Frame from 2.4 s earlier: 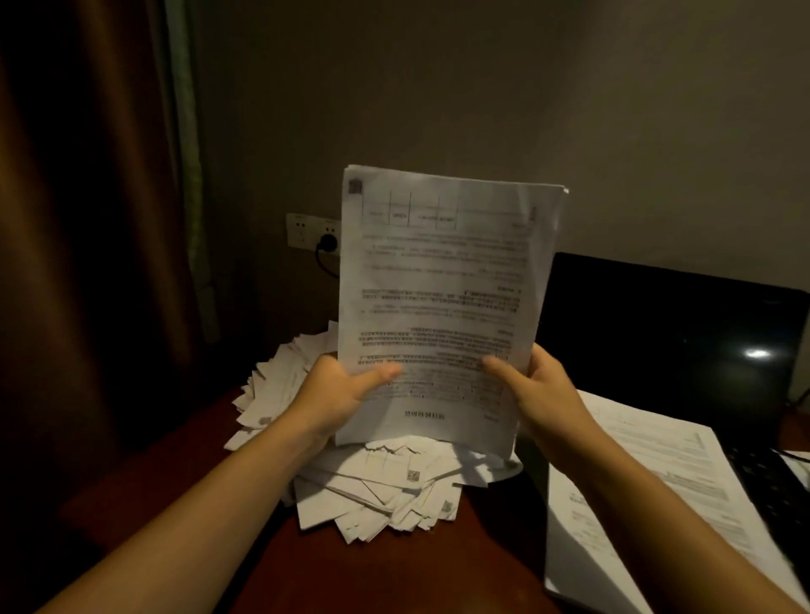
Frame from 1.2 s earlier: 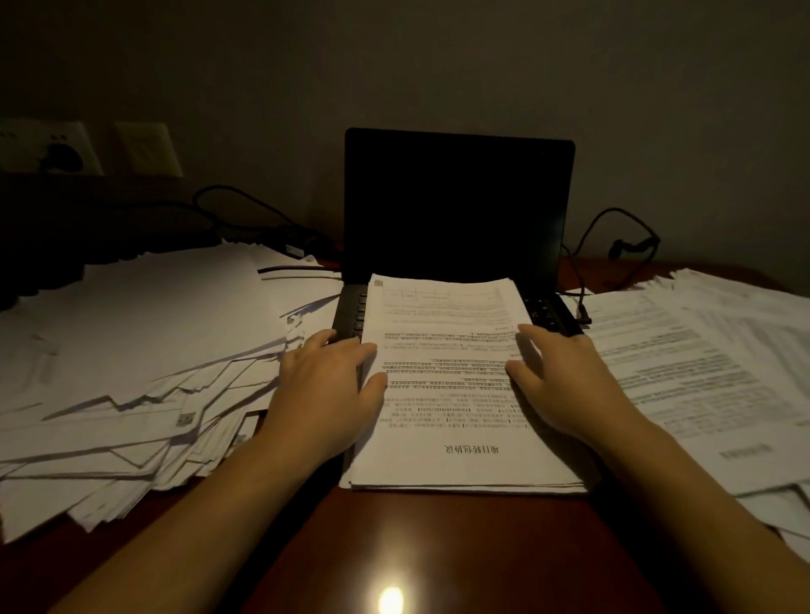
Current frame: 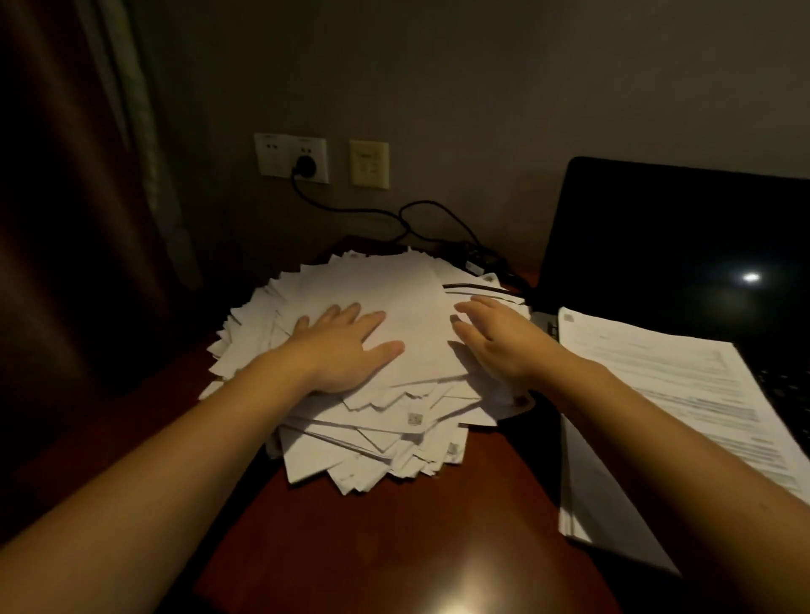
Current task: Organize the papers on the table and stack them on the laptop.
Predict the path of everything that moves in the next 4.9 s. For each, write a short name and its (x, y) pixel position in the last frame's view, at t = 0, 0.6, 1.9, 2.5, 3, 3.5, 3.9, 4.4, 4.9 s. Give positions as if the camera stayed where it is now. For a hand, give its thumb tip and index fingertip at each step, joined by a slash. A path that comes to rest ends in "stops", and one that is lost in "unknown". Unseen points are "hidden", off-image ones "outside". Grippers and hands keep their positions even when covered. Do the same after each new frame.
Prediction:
sheaf of blank white sheets: (386, 323) (368, 375) (355, 439) (366, 348) (429, 333) (424, 171) (427, 155) (454, 241) (689, 381)
left hand: (400, 342)/(384, 307) (380, 390)/(359, 334) (345, 345)/(325, 327) (317, 270)/(308, 266) (328, 316)/(333, 294) (351, 187)/(352, 194) (368, 203)/(354, 192) (394, 278)/(384, 259) (582, 351)/(567, 298)
right hand: (453, 322)/(455, 304) (410, 373)/(442, 333) (414, 373)/(466, 332) (426, 332)/(466, 290) (502, 302)/(503, 325) (516, 232)/(506, 236) (468, 235)/(485, 210) (508, 267)/(508, 261) (778, 365)/(762, 346)

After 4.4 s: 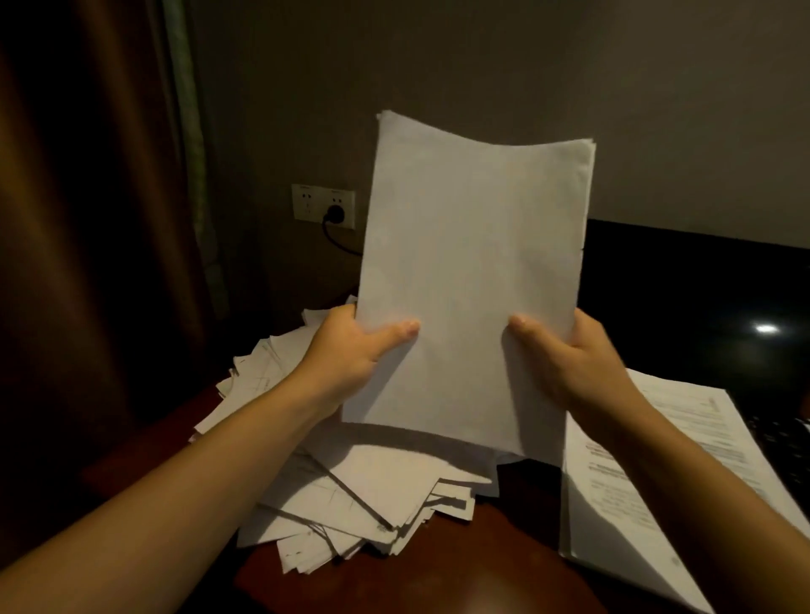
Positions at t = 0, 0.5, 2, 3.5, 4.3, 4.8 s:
sheaf of blank white sheets: (468, 291) (667, 416) (680, 476) stops
thin sheaf of printed pages: hidden (394, 405) (394, 405) (435, 416) (471, 428) (447, 388)
left hand: (416, 319)/(408, 302) (579, 389)/(565, 341) (610, 454)/(591, 397) (376, 353)/(367, 365) (380, 360)/(387, 366) (405, 281)/(433, 285)
right hand: (513, 313)/(513, 308) (752, 408)/(737, 390) (648, 468)/(644, 433) (492, 397)/(507, 340) (529, 396)/(537, 339) (519, 406)/(530, 370)

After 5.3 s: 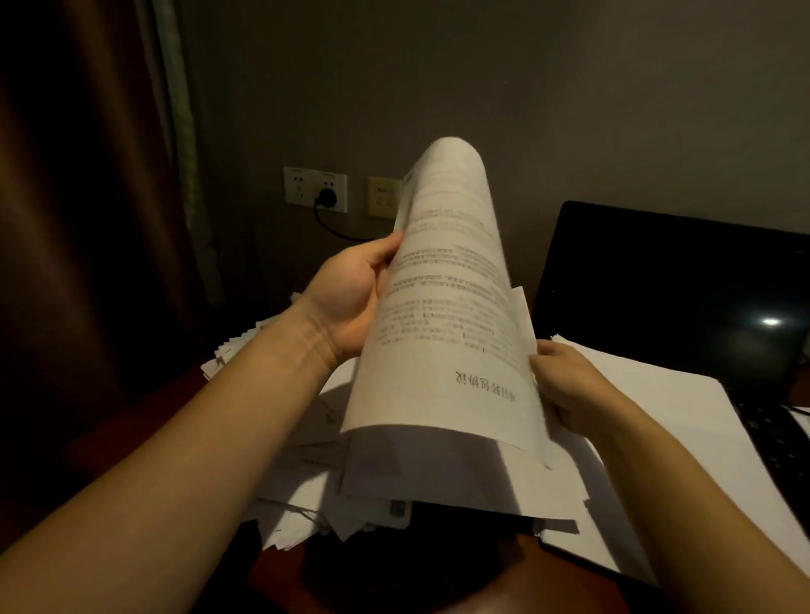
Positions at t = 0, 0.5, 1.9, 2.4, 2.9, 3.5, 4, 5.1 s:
thin sheaf of printed pages: (449, 342) (454, 381) (658, 397) (661, 461) (650, 466) (643, 444) stops
sheaf of mixed blank and printed pages: hidden hidden (353, 367) (353, 367) (353, 367) (353, 367) (374, 396) (432, 397)
left hand: (414, 237)/(443, 248) (380, 327)/(368, 317) (557, 368)/(552, 340) (590, 430)/(586, 410) (584, 444)/(589, 418) (533, 420)/(520, 374) (346, 391)/(348, 353) (315, 368)/(298, 348)
right hand: (506, 368)/(505, 368) (506, 354)/(506, 331) (746, 403)/(739, 367) (736, 461)/(769, 405) (731, 462)/(747, 435) (591, 421)/(610, 375) (406, 368)/(426, 338) (466, 370)/(489, 358)

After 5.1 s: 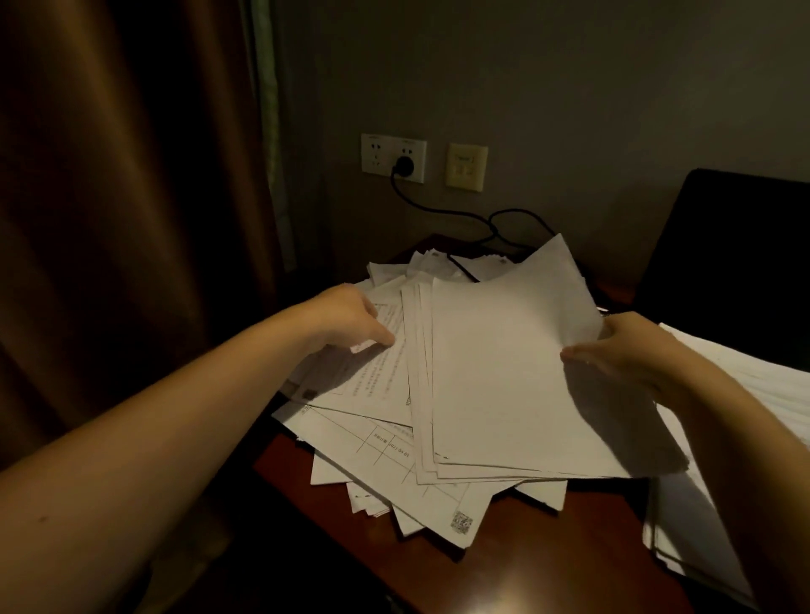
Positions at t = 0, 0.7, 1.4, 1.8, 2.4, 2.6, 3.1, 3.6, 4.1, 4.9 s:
sheaf of mixed blank and printed pages: (506, 380) (520, 365) (514, 368) (503, 333) (565, 279) (543, 275) (565, 180) (572, 212) (571, 213) outside
left hand: (395, 338)/(377, 317) (437, 334)/(425, 313) (424, 337)/(395, 317) (412, 228)/(422, 234) (491, 218)/(498, 223) (474, 261)/(472, 254) (505, 195)/(504, 185) (534, 174)/(531, 146) (510, 252)/(507, 241) (751, 390)/(724, 324)
right hand: (557, 354)/(583, 345) (599, 330)/(621, 322) (587, 347)/(609, 338) (624, 324)/(625, 315) (653, 283)/(650, 289) (673, 263)/(667, 286) (646, 224)/(653, 207) (643, 198)/(690, 151) (624, 224)/(652, 179) outside

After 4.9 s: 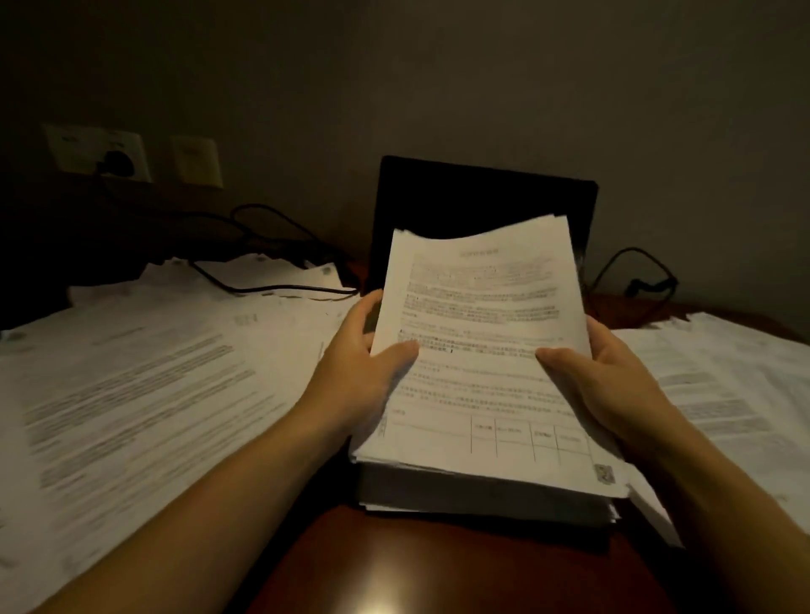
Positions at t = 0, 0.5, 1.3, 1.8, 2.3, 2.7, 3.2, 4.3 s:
sheaf of mixed blank and printed pages: (481, 354) (475, 385) (450, 380) stops
sheaf of printed contract pages: (139, 405) (139, 405) (139, 405) (139, 405) (143, 444) (179, 442) (162, 429) (194, 432)
left hand: (415, 334)/(395, 284) (410, 370)/(410, 388) (413, 379)/(396, 347) (222, 393)/(200, 362) (185, 420)/(196, 362) (112, 354)/(95, 338) (104, 369)/(95, 345) (104, 368)/(93, 315)
right hand: (535, 351)/(532, 318) (527, 371)/(545, 317) (499, 378)/(517, 340) (317, 371)/(328, 350) (229, 377)/(283, 332) (274, 378)/(292, 299) (256, 349)/(264, 330) (264, 357)/(276, 329)

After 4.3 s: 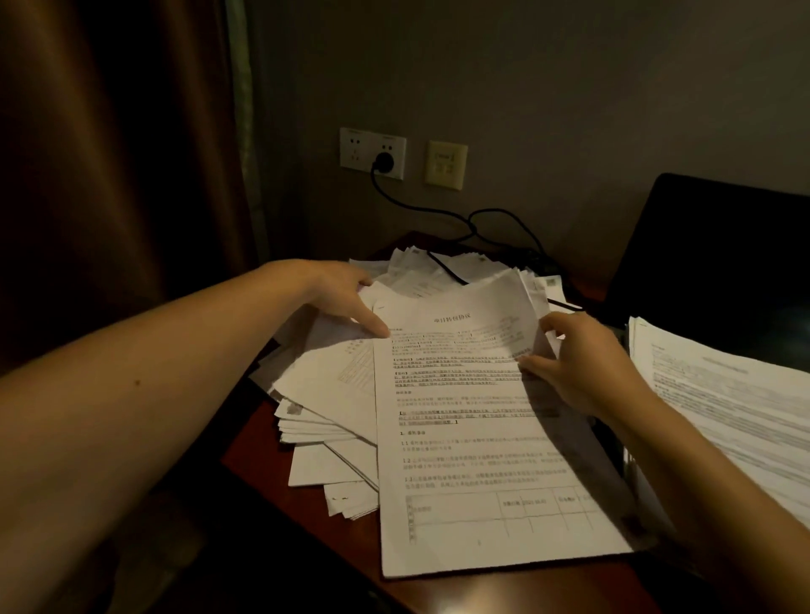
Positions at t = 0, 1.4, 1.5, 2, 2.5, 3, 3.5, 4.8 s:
sheaf of printed contract pages: (481, 411) (565, 246) (557, 267) (567, 278) (568, 226) (591, 213) (565, 247) (801, 471)
left hand: (389, 332)/(373, 286) (454, 219)/(463, 239) (454, 226)/(460, 221) (472, 271)/(471, 258) (466, 207)/(467, 223) (504, 241)/(498, 217) (481, 300)/(482, 280) (680, 428)/(673, 394)
right hand: (515, 358)/(528, 334) (638, 239)/(622, 245) (629, 245)/(616, 250) (648, 239)/(641, 252) (599, 305)/(592, 285) (607, 248)/(624, 219) (587, 276)/(600, 245) outside

